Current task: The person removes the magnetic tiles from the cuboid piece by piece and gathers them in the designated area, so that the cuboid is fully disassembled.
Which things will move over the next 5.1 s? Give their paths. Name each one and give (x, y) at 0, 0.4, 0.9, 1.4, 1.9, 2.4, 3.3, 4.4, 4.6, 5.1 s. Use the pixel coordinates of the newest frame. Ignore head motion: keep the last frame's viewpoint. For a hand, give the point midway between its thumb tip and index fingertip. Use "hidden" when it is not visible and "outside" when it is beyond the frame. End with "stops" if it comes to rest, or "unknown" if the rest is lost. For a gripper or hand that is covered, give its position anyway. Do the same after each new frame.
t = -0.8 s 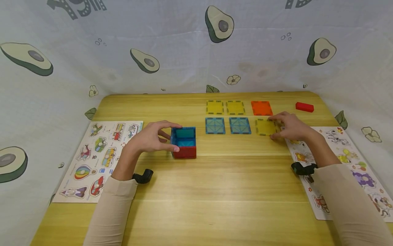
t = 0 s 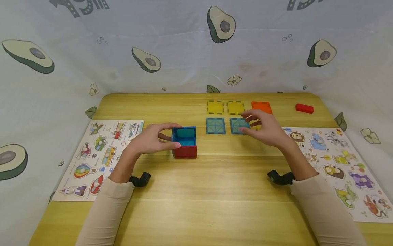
red square magnetic tile: (185, 152) (185, 152) (185, 152) (185, 152) (185, 152) (186, 151) (200, 143) (215, 148) stops
right hand: (249, 123) (220, 134) (204, 144) (198, 146) (191, 148) (192, 148) (210, 138) (227, 146) stops

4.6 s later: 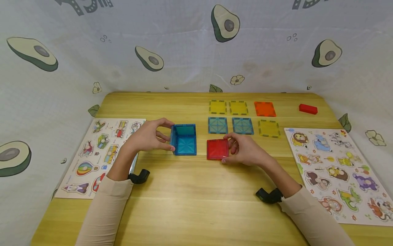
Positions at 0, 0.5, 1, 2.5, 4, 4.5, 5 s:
blue square magnetic tile: (185, 130) (185, 130) (185, 130) (186, 130) (209, 126) (235, 133) (248, 141)
right hand: (230, 151) (230, 148) (226, 136) (196, 127) (221, 121) (248, 126) (261, 134)

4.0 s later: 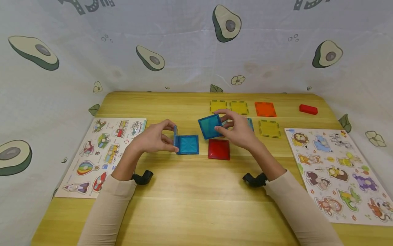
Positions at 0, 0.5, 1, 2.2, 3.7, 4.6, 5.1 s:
blue square magnetic tile: (211, 126) (237, 133) (249, 141) (249, 149) stops
right hand: (222, 121) (249, 126) (262, 134) (260, 148) (203, 138) (192, 142) (191, 143)

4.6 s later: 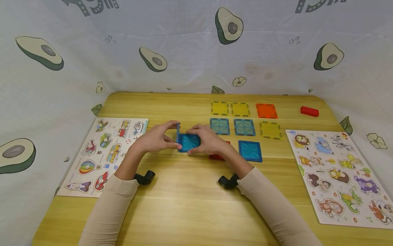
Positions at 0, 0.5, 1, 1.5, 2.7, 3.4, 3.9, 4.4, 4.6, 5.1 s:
blue square magnetic tile: (190, 142) (190, 143) (192, 139) (211, 140) (268, 143) (278, 151) (277, 152) (277, 152) (277, 152) hidden
light blue square magnetic tile: (178, 136) (178, 136) (177, 136) (178, 136) (178, 136) (178, 136) (179, 137) (192, 146) (201, 152) hidden
left hand: (188, 134) (188, 133) (187, 133) (187, 134) (187, 135) (188, 136) (189, 137) (204, 147) (212, 154) unknown
right hand: (193, 142) (193, 144) (196, 140) (214, 141) (272, 146) (280, 152) stops

